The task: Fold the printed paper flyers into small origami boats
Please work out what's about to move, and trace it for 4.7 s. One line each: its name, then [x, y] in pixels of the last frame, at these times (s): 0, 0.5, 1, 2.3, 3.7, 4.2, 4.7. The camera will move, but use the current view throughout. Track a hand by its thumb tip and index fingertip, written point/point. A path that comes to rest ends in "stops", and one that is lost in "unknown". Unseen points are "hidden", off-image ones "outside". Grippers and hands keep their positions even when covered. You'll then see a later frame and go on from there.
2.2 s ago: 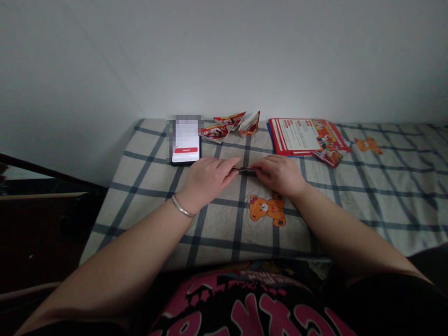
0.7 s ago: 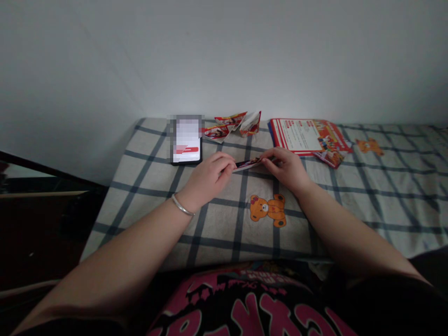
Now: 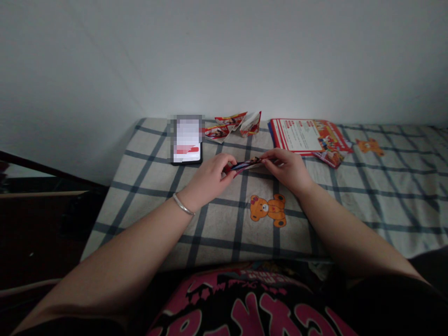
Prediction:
left hand: [232, 173]/[236, 165] [234, 174]/[234, 167] [234, 171]/[234, 173] [243, 189]/[235, 178] [228, 169]/[235, 165] [228, 175]/[234, 172] [227, 173]/[232, 171]
right hand: [263, 162]/[261, 161] [258, 161]/[259, 161] [257, 160]/[259, 161] [258, 161]/[259, 161] [263, 166]/[259, 167] [261, 168]/[256, 168] [256, 166]/[250, 162]

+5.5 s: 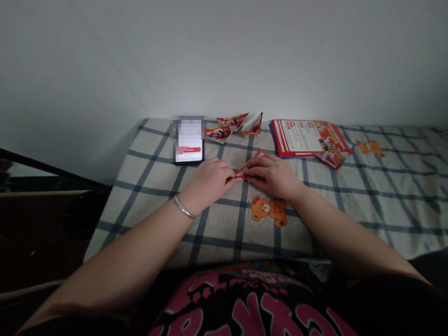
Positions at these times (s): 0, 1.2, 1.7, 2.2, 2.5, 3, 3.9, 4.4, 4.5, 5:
folded red and white printed flyer: [244, 169] [246, 167] [246, 167] [246, 166] [246, 167] [246, 167] [249, 168] [253, 167] [252, 168] [244, 165]
left hand: [237, 180]/[232, 180] [234, 176]/[230, 181] [233, 176]/[233, 176] [231, 182]/[231, 183] [233, 184]/[229, 186] [233, 177]/[228, 181] [240, 178]/[239, 171] [238, 177]/[240, 170] [237, 175]/[241, 167] [229, 169]/[234, 166]
right hand: [248, 180]/[243, 176] [250, 186]/[239, 182] [249, 185]/[236, 179] [253, 184]/[239, 180] [257, 183]/[245, 184] [257, 182]/[249, 185] [254, 172]/[255, 147] [260, 163]/[264, 136] [261, 161]/[265, 139] [256, 174]/[253, 176]

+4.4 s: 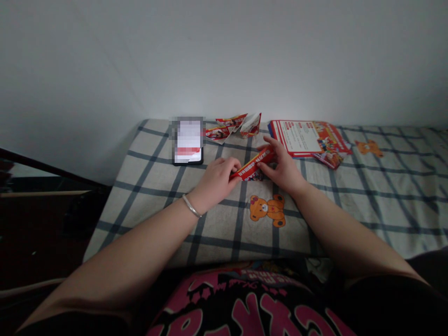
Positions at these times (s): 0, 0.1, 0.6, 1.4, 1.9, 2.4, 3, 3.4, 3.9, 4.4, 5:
folded red and white printed flyer: [252, 167] [251, 168] [242, 165] [243, 168] [245, 171] [245, 168] [246, 171] stops
left hand: [237, 177]/[239, 170] [236, 176]/[240, 168] [228, 169]/[233, 167] [240, 185]/[242, 172] [237, 192]/[240, 177] [240, 189]/[240, 180] [242, 187]/[240, 180] [240, 187]/[242, 179] [240, 185]/[243, 180] [239, 188]/[244, 189] [232, 188]/[236, 195]
right hand: [258, 163]/[263, 137] [260, 161]/[264, 139] [255, 174]/[252, 176] [248, 186]/[245, 186] [247, 188]/[245, 188] [244, 184]/[245, 182] [244, 181]/[247, 177] [251, 180]/[245, 165] [246, 184]/[243, 163] [250, 182]/[243, 163] [252, 181]/[243, 165]

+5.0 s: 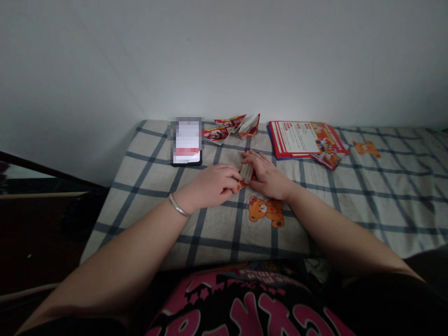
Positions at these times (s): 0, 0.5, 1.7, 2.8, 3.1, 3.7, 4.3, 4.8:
folded red and white printed flyer: [246, 174] [245, 174] [247, 164] [242, 171] [242, 172] [242, 176] stops
left hand: [231, 188]/[235, 195] [230, 187]/[231, 197] [238, 184]/[248, 166] [233, 171]/[241, 156] [232, 169]/[241, 162] [232, 178]/[242, 170] [228, 179]/[241, 175] [230, 181]/[242, 173]
right hand: [251, 181]/[242, 165] [254, 179]/[242, 164] [254, 170]/[251, 142] [250, 171]/[239, 156] [254, 169]/[239, 161] [257, 172]/[242, 169] [251, 177]/[242, 175] [253, 177]/[244, 173]

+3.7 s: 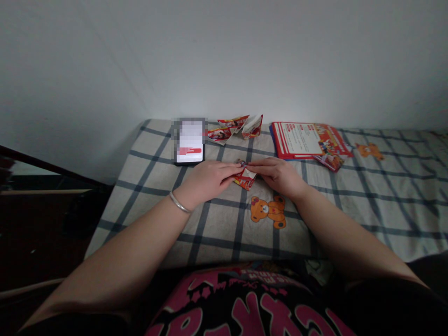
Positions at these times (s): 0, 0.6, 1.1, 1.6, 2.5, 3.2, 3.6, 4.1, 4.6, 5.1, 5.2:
left hand: [235, 178]/[244, 171] [230, 179]/[243, 175] [232, 181]/[245, 174] [240, 186]/[247, 170] [243, 189]/[246, 166] [236, 168]/[241, 164] [235, 166]/[235, 165] [232, 167]/[231, 169] [229, 170]/[236, 168] [231, 173]/[236, 174] [231, 173]/[236, 174]
right hand: [259, 172]/[244, 169] [253, 177]/[244, 175] [255, 177]/[246, 174] [256, 175]/[250, 173] [256, 175]/[248, 171] [252, 168]/[246, 164] [252, 167]/[253, 170] [253, 170]/[254, 172] [255, 172]/[253, 172] [251, 180]/[250, 182] [251, 180]/[250, 183]

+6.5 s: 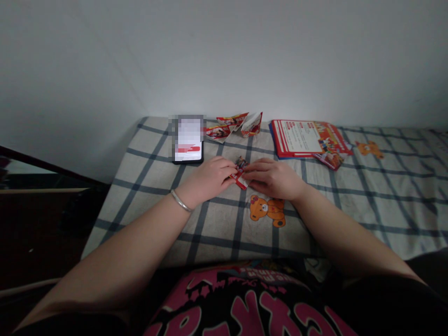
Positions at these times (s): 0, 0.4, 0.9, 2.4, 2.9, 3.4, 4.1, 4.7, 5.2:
folded red and white printed flyer: [241, 174] [240, 173] [240, 174] [239, 177] [238, 180] [243, 176] [244, 164] stops
left hand: [236, 180]/[237, 174] [236, 180]/[238, 177] [235, 176]/[236, 176] [232, 168]/[237, 154] [239, 164]/[239, 169] [234, 159]/[236, 165] [235, 160]/[232, 163] [236, 159]/[232, 163] [234, 159]/[234, 157]
right hand: [250, 183]/[241, 181] [246, 182]/[239, 173] [246, 178]/[238, 164] [239, 182]/[241, 163] [240, 172]/[243, 174] [249, 163]/[248, 168] [253, 157]/[259, 159] stops

